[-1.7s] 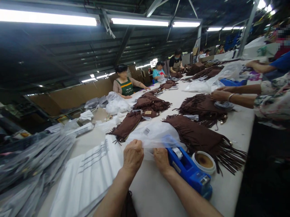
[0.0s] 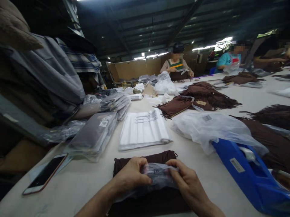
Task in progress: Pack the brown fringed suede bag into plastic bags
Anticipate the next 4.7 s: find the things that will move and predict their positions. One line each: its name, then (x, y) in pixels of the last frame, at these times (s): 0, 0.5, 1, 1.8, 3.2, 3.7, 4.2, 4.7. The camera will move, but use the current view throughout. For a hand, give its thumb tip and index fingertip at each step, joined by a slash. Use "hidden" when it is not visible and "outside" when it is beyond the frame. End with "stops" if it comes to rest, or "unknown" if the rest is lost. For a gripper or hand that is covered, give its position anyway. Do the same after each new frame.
small clear plastic bag: (154, 177) (143, 174) (146, 174) (145, 173) hidden hidden (148, 168) (148, 168)
left hand: (150, 182)/(146, 175) (134, 158)/(127, 165) (143, 192)/(141, 182) (130, 187)/(134, 180) unknown
right hand: (169, 168)/(166, 170) (160, 156)/(162, 164) (161, 160)/(163, 167) (158, 162)/(160, 168) (288, 181)/(278, 180) (283, 165)/(276, 165) unknown

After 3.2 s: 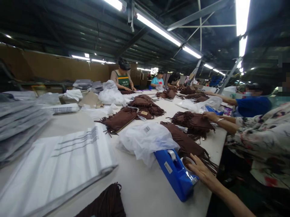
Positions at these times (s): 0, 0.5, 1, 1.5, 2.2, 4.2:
large flat plastic bag with printed text: (61, 166) (61, 166) (61, 166) (68, 163) (68, 164) (51, 174)
right hand: (189, 166)/(186, 166) (186, 156)/(184, 157) unknown

